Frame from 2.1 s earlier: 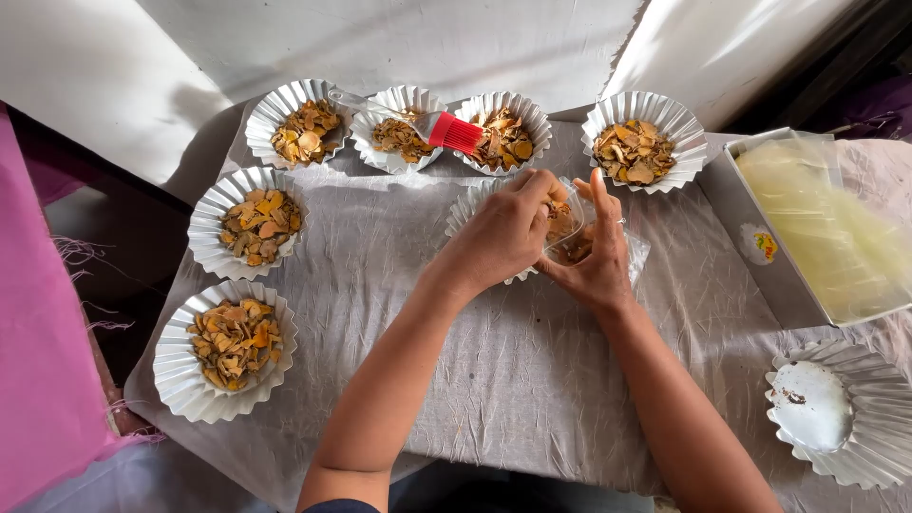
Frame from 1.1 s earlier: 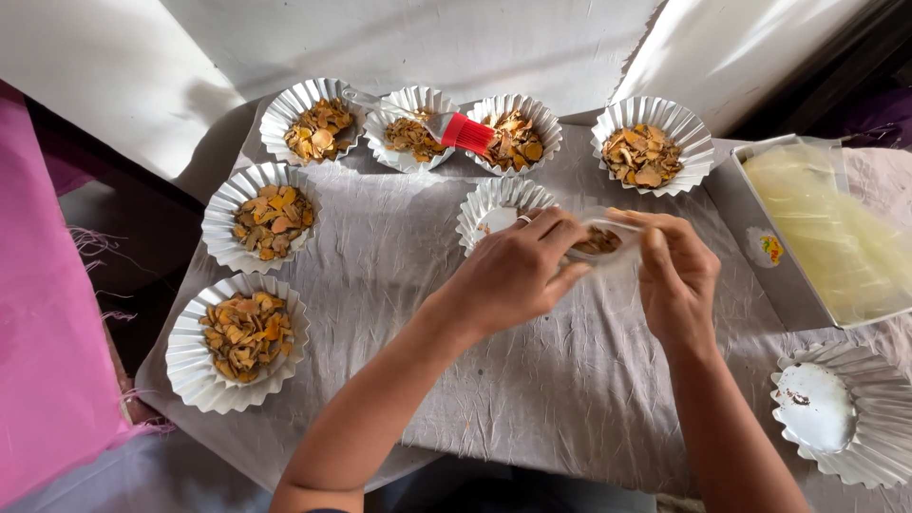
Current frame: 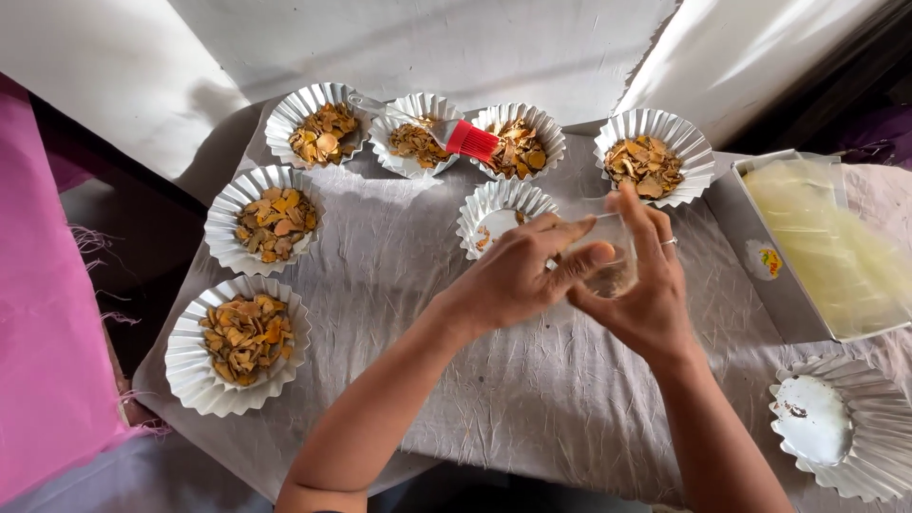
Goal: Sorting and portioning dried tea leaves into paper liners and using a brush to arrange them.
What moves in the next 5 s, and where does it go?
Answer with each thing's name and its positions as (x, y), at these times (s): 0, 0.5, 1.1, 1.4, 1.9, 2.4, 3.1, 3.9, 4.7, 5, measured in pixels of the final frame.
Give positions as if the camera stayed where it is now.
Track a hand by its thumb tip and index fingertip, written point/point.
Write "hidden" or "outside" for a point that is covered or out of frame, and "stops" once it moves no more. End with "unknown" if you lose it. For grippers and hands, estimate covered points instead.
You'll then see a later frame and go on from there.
clear plastic zip bag: (604, 256) (613, 245) (621, 246) (598, 255) (585, 248) (593, 236) (600, 239) (602, 244) (590, 248) (591, 249)
pinch of dried bits: hidden hidden (517, 246) (516, 231) (513, 193) (535, 174) hidden hidden hidden hidden
pinch of dried crumbs: hidden hidden hidden hidden (494, 261) (494, 261) hidden hidden (588, 200) hidden
left hand: (609, 257)/(597, 230) (562, 236)/(561, 194) (505, 256)/(514, 236) (499, 253)/(519, 247) (528, 201)/(537, 199) (525, 191)/(539, 186) (514, 261)/(531, 251) (508, 250)/(525, 245) (580, 201)/(586, 198) (591, 219)/(602, 213)
right hand: (562, 276)/(628, 187) (573, 281)/(621, 186) (592, 279)/(628, 191) (569, 291)/(596, 204) (560, 289)/(591, 194) (561, 271)/(615, 180) (567, 272)/(620, 181) (569, 279)/(620, 186) (553, 277)/(608, 187) (550, 275)/(613, 186)

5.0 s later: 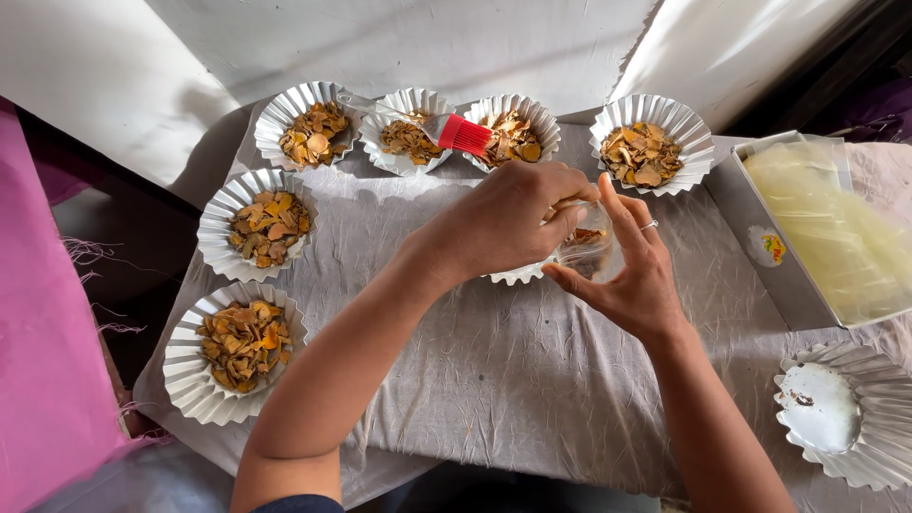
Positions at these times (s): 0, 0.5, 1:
clear plastic zip bag: (586, 242) (600, 233) (598, 313)
left hand: (584, 212)/(595, 206) (567, 256)/(575, 246) (595, 279)/(591, 289)
right hand: (545, 270)/(606, 176) (593, 262)/(642, 183) (602, 276)/(598, 278)

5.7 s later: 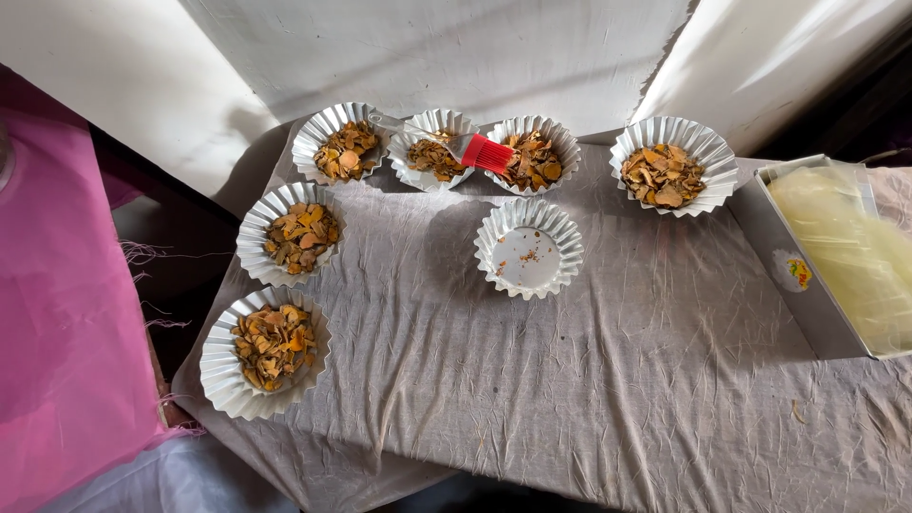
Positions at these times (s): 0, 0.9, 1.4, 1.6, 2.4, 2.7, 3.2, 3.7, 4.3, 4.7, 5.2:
red silicone brush with clear handle: (455, 145) (455, 145) (455, 145) (455, 145) (455, 145) (449, 149) (431, 135) (397, 201) (424, 238) (457, 249) (422, 243)
fluted foil liner, nearly empty: (529, 248) (529, 248) (523, 249) (594, 270) (642, 264) stops
fluted foil liner full of dried slices: (265, 352) (265, 352) (258, 344) (286, 355) (493, 246) stops
dried orange slice: hidden hidden hidden hidden hidden hidden hidden hidden (529, 235) (538, 239) (601, 234)

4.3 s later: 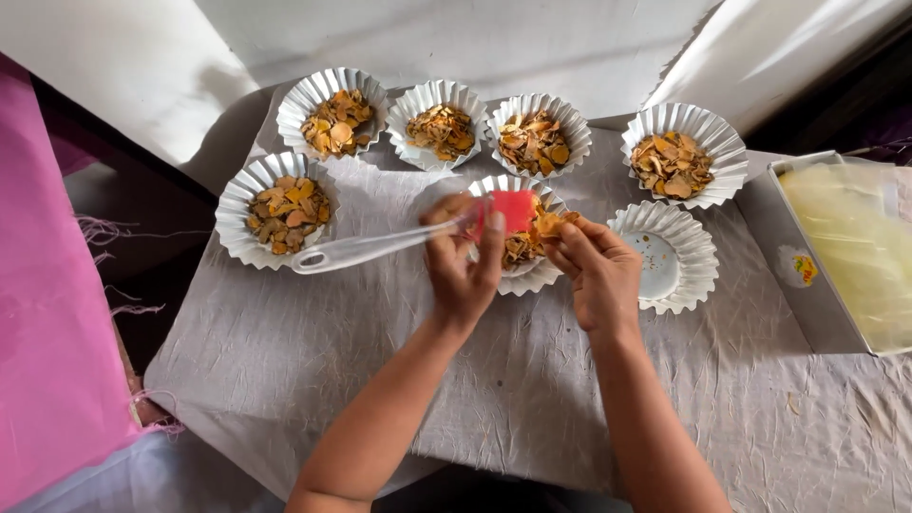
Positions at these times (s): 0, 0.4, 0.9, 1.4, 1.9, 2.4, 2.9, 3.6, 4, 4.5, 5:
red silicone brush with clear handle: (449, 227) (483, 239) (445, 232) (442, 221) (450, 225) (453, 231) (440, 212) (449, 201) (483, 232) (452, 213) (517, 224)
dried orange slice: (551, 225) (562, 229) (633, 227) (660, 268) (660, 268) (660, 268) (660, 268) (660, 268) (660, 268) (660, 268) hidden
dried orange slice: hidden hidden hidden hidden (552, 216) (537, 211) (637, 241) (635, 264) hidden hidden hidden
dried orange slice: hidden hidden hidden hidden hidden hidden hidden (535, 220) (557, 221) (644, 221) (656, 257)
left hand: (502, 219)/(478, 202) (536, 227)/(533, 209) (495, 215)/(488, 195) (486, 207)/(458, 170) (512, 223)/(487, 187) (521, 224)/(514, 202) (488, 209)/(470, 174) (494, 209)/(474, 178) (524, 225)/(514, 195) (499, 210)/(492, 187) (553, 231)/(548, 215)
right hand: (566, 227)/(568, 220) (558, 231)/(555, 224) (644, 230)/(646, 215) (513, 253)/(512, 234) (557, 221)/(549, 215) (554, 227)/(544, 219) (630, 245)/(639, 226) (539, 224)/(540, 218) (548, 227)/(554, 220) (650, 233)/(648, 220) (689, 276)/(695, 279)

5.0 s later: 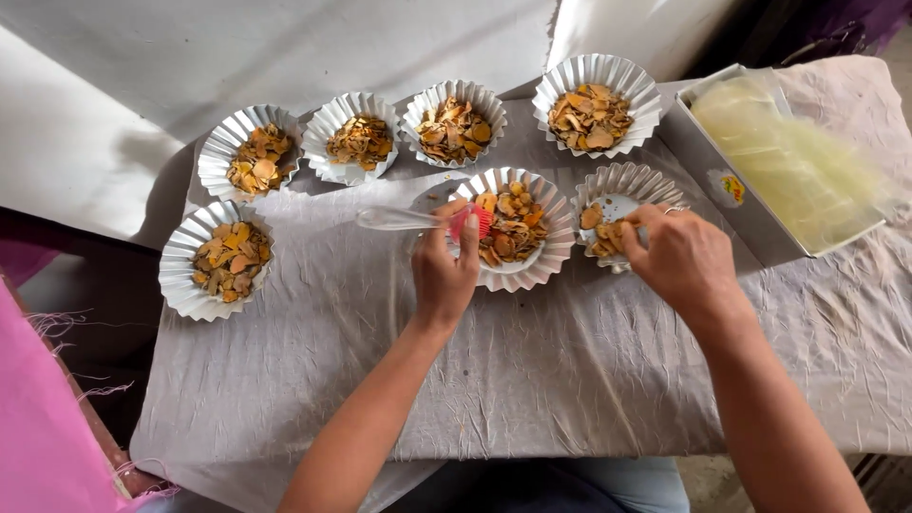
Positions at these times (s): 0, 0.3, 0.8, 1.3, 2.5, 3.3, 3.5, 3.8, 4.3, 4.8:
red silicone brush with clear handle: (435, 221) (439, 212) (480, 221) (426, 215) (452, 223) (408, 232) (414, 234) (455, 268) (418, 245) (432, 244)
dried orange slice: hidden hidden (541, 218) (620, 218) hidden hidden hidden hidden hidden hidden
dried orange slice: hidden hidden hidden hidden hidden hidden hidden (517, 246) (624, 198) (621, 231)
left hand: (474, 218)/(468, 203) (484, 209)/(477, 193) (504, 220)/(503, 202) (474, 216)/(471, 196) (497, 219)/(496, 202) (458, 222)/(451, 205) (462, 225)/(454, 207) (493, 242)/(492, 223) (465, 230)/(458, 210) (471, 228)/(464, 210)
right hand: (625, 229)/(634, 229) (544, 232)/(545, 216) (537, 214)/(534, 204) (620, 217)/(622, 204) (528, 222)/(523, 205) (500, 234)/(502, 217) (493, 224)/(501, 219) (516, 238)/(508, 225) (624, 212)/(623, 186) (532, 250)/(532, 239)

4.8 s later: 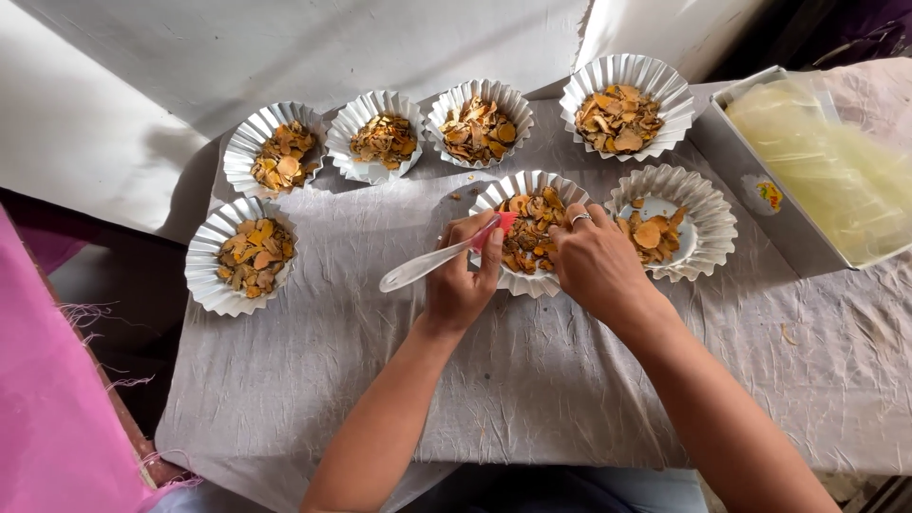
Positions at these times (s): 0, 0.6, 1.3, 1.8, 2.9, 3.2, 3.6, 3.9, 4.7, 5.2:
red silicone brush with clear handle: (459, 247) (434, 268) (437, 254) (442, 256) (450, 257) (455, 269) (469, 250) (439, 245) (431, 239) (433, 249)
dried orange slice: hidden hidden hidden hidden hidden (549, 244) (552, 240) (639, 230) (645, 239) hidden
left hand: (498, 231)/(492, 213) (481, 236)/(473, 216) (482, 232)/(470, 210) (500, 242)/(489, 221) (502, 241)/(491, 221) (509, 249)/(499, 229) (512, 237)/(506, 221) (484, 233)/(476, 212) (479, 224)/(469, 207) (487, 234)/(478, 213)
right hand: (555, 253)/(556, 242) (581, 237)/(581, 234) (522, 243)/(529, 232) (550, 225)/(533, 234) (565, 244)/(570, 238) (542, 240)/(544, 240) (559, 246)/(558, 244) (645, 244)/(653, 244) (527, 225)/(523, 210) (534, 231)/(535, 200)

